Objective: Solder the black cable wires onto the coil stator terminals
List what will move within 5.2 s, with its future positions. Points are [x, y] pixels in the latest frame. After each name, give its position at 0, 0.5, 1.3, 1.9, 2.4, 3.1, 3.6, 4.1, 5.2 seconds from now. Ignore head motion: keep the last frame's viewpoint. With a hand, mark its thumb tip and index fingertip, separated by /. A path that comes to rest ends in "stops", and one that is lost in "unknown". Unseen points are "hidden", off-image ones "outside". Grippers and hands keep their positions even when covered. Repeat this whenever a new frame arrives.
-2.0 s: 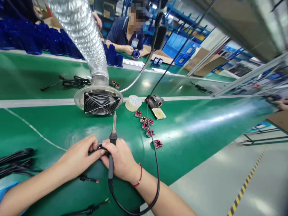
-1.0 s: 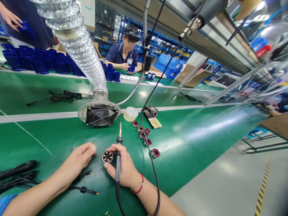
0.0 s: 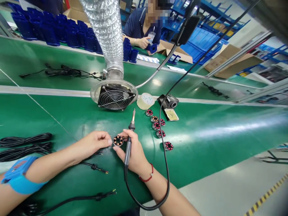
soldering iron: [129, 145] [128, 144] [125, 145] [132, 151] [130, 149] [129, 149] [130, 149] [129, 147] [143, 168]
bundled black cable: [29, 140] [29, 140] [17, 143] [45, 139] [52, 138] [56, 135] [56, 136] [55, 136] [60, 133]
thin silver solder wire: [43, 109] [35, 93] [58, 116] stops
left hand: [118, 141]/[108, 145] [116, 138]/[104, 142] [92, 159]/[89, 156] [109, 144]/[102, 148] [112, 146]/[101, 150] [108, 147]/[98, 154] [110, 146]/[101, 151] [111, 141]/[97, 153] [108, 138]/[104, 141]
right hand: [115, 147]/[122, 131] [116, 148]/[120, 132] [119, 147]/[117, 132] [116, 144]/[124, 129] [114, 146]/[124, 130] [112, 149]/[123, 132] [113, 148]/[124, 133] [112, 147]/[124, 132] [123, 154]/[131, 155]

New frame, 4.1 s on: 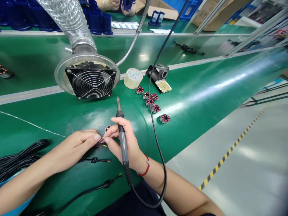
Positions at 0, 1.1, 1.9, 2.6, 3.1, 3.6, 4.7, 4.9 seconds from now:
soldering iron: [122, 135] [141, 151] [140, 150] [115, 132] [113, 135] [118, 135] [138, 152] [138, 152]
bundled black cable: [27, 151] [40, 145] [46, 143] [44, 144] [38, 147] [39, 148] [46, 144] [48, 143]
left hand: [101, 134]/[91, 150] [99, 132]/[97, 136] [98, 131]/[96, 135] [99, 130]/[96, 135] [99, 130]/[96, 129] [100, 132]/[102, 134] [99, 132]/[97, 136] [99, 132]/[98, 136]
right hand: [104, 140]/[111, 121] [118, 143]/[126, 142] [117, 142]/[125, 140] [107, 129]/[100, 118] [105, 132]/[98, 121] [105, 132]/[101, 117] [122, 145]/[121, 143] [122, 144]/[122, 141]

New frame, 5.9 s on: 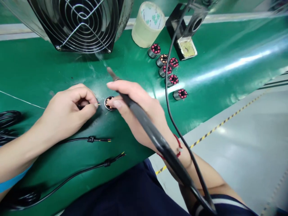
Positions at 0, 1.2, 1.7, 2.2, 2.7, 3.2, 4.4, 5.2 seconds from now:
soldering iron: [145, 120] [121, 107] [121, 110] [125, 108] [119, 109] [129, 113] [159, 134] [111, 108]
copper coil stator: [110, 103] [110, 103] [108, 100] [106, 98] [106, 99] [106, 101] [110, 100] hidden
bundled black cable: [9, 119] outside outside outside outside outside [10, 119] outside
left hand: [94, 105]/[94, 109] [93, 101]/[98, 107] [92, 106]/[100, 110] [89, 101]/[97, 106] [90, 103]/[92, 111] [90, 105]/[92, 110] [93, 101]/[94, 108] [92, 103]/[93, 100]
right hand: [114, 102]/[102, 92] [106, 102]/[96, 84] [106, 104]/[94, 89] [105, 104]/[96, 85] [110, 107]/[92, 91] [113, 105]/[99, 85] [132, 122]/[135, 119] [105, 102]/[90, 87]

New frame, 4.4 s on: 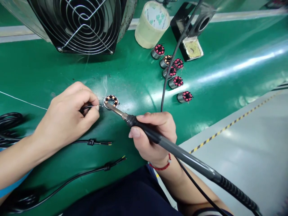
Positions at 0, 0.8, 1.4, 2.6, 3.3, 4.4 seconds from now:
soldering iron: [162, 141] [112, 110] [107, 112] [106, 104] [122, 97] [135, 99]
copper coil stator: [111, 102] hidden hidden [99, 97] [115, 92] [96, 79]
left hand: [94, 104]/[95, 110] [93, 105]/[94, 102] [100, 104]/[87, 113] [89, 97]/[89, 106] outside [25, 24]/[29, 24]
right hand: [133, 127]/[137, 124] [106, 104]/[91, 89] [102, 113]/[87, 88] [99, 103]/[91, 80] [110, 99]/[109, 78] [124, 93]/[125, 81]

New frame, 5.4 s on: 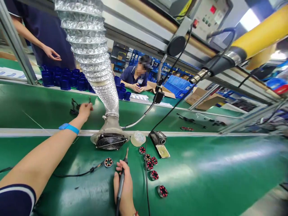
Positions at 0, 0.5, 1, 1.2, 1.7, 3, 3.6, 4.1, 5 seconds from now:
soldering iron: [122, 180] [122, 183] [131, 187] [132, 192] [148, 208] [112, 193] [115, 193] [116, 192] [117, 191]
red coil stator: [154, 175] [154, 175] [154, 175] [154, 175] [154, 175] [105, 184] [108, 187] [110, 187] [111, 185]
thin silver solder wire: [43, 128] [43, 128] [43, 128] [43, 128] [40, 138] [62, 158] [69, 164] [81, 156] [74, 161]
right hand: [117, 174]/[118, 162] [120, 177]/[121, 164] [122, 180]/[124, 167] [124, 183]/[125, 170] [139, 198]/[135, 184] [103, 193]/[107, 173] [109, 192]/[109, 174] [109, 191]/[110, 174] [112, 192]/[111, 172]

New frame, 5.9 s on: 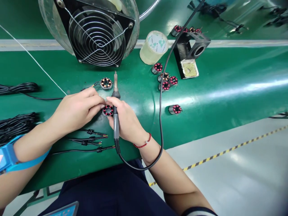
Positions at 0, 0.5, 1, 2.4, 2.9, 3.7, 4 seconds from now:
soldering iron: [116, 114] [119, 113] [129, 110] [120, 120] [135, 130] [140, 132] [136, 126]
red coil stator: [108, 111] [111, 109] stops
bundled black cable: [19, 121] [19, 121] [15, 121] [18, 121] [25, 120] [31, 118] [30, 118]
thin silver solder wire: [35, 61] [28, 86] [46, 90] stops
left hand: [102, 105]/[102, 108] [96, 102]/[95, 108] [96, 116]/[92, 118] [101, 114]/[99, 117] [100, 105]/[99, 109] [100, 103]/[98, 109] [100, 103]/[99, 109]
right hand: [110, 115]/[104, 99] [115, 115]/[107, 97] [121, 111]/[116, 93] [104, 113]/[107, 96] [123, 120]/[124, 114] [124, 122]/[127, 118] [121, 118]/[122, 108]

